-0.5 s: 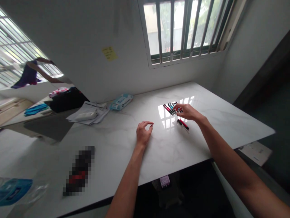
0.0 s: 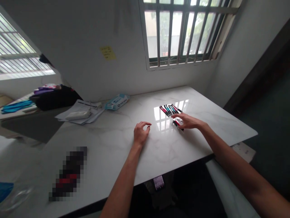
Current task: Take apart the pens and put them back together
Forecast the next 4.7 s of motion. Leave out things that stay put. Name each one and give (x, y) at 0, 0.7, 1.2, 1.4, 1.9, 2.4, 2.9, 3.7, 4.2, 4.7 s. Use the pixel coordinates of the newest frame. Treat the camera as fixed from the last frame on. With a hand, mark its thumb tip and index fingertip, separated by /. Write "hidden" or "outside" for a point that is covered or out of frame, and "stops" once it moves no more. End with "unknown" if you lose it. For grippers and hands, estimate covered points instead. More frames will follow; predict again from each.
black pen grip section: (175, 124) (174, 123) (166, 119) (156, 126) (152, 124) (152, 126) (154, 127) stops
small pen tip cone: hidden hidden hidden hidden hidden (162, 118) (158, 125) stops
left hand: (148, 126)/(151, 125) (149, 126)/(152, 126) (153, 123)/(152, 122) (157, 127)/(156, 124) (154, 126)/(155, 123) (153, 127)/(154, 125) (155, 128)/(156, 126) stops
right hand: (179, 126)/(171, 118) (179, 125)/(170, 120) (167, 122)/(162, 113) (157, 131)/(150, 120) (174, 120)/(171, 116) (162, 118)/(162, 115) (158, 125)/(158, 122) (158, 125)/(157, 124) (157, 127)/(157, 125) (158, 127)/(157, 128)

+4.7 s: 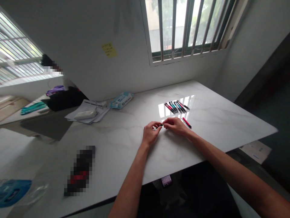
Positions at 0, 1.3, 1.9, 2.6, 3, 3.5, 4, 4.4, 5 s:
red pen barrel: (187, 123) (187, 123) (187, 123) (187, 123) (186, 121) (160, 122) (158, 126) (157, 125) (155, 125)
black pen grip section: (160, 125) (161, 125) (158, 122) (152, 119) (151, 118) (154, 119) stops
thin pen ink refill: hidden hidden hidden hidden hidden (186, 126) (186, 126) (186, 126) (178, 116)
left hand: (161, 126)/(162, 125) (163, 126)/(163, 125) (160, 122)/(157, 119) (156, 121)/(152, 118) (156, 121)/(153, 118) (158, 122)/(157, 119) stops
right hand: (163, 125)/(163, 125) (163, 125)/(164, 126) (162, 127)/(163, 129) (189, 124)/(190, 121) (189, 121)/(187, 118) (164, 123)/(162, 123) (161, 129)/(161, 127) (181, 123)/(183, 121) (178, 116)/(176, 115)

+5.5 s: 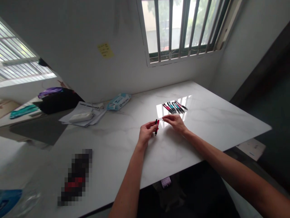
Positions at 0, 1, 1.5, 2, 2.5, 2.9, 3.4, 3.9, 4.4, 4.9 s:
red pen barrel: (157, 127) (158, 127) (157, 126) (156, 127) (157, 126) (153, 117) (158, 121) (150, 118) (155, 125) (156, 125)
black pen grip section: (156, 122) (156, 123) (156, 122) (155, 123) (155, 122) (151, 113) (157, 119) (149, 115) (155, 122) (156, 122)
thin pen ink refill: (163, 118) (185, 123) (188, 124) (176, 125) (174, 125) (169, 99) (162, 110) (152, 107) (161, 116) (162, 116)
small pen spring: hidden hidden hidden hidden (179, 133) (179, 133) (179, 133) (167, 128) (166, 112) (166, 110)
left hand: (160, 125)/(159, 122) (160, 125)/(159, 121) (160, 124)/(158, 121) (158, 125)/(157, 121) (159, 125)/(157, 121) (156, 116)/(153, 114) (162, 120)/(160, 119) (153, 117)/(150, 114) (158, 124)/(158, 123) (159, 125)/(158, 123)
right hand: (163, 120)/(162, 119) (186, 121)/(188, 122) (193, 123)/(192, 125) (183, 129)/(181, 129) (177, 130)/(177, 130) (166, 105)/(166, 106) (160, 116)/(159, 117) (168, 130)/(168, 130) (165, 113)/(166, 112) (166, 111)/(166, 109)

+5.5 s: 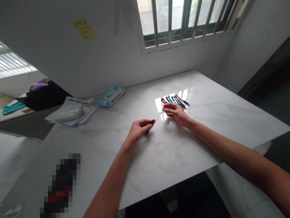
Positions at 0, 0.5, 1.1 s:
red pen barrel: (151, 125) (155, 127) (144, 122)
black pen grip section: (152, 122) (157, 122) (166, 110)
left hand: (155, 126)/(155, 123) (160, 126)/(159, 125) (147, 122)/(149, 121)
right hand: (163, 110)/(164, 107) (157, 126)/(156, 121) (164, 112)/(162, 110)

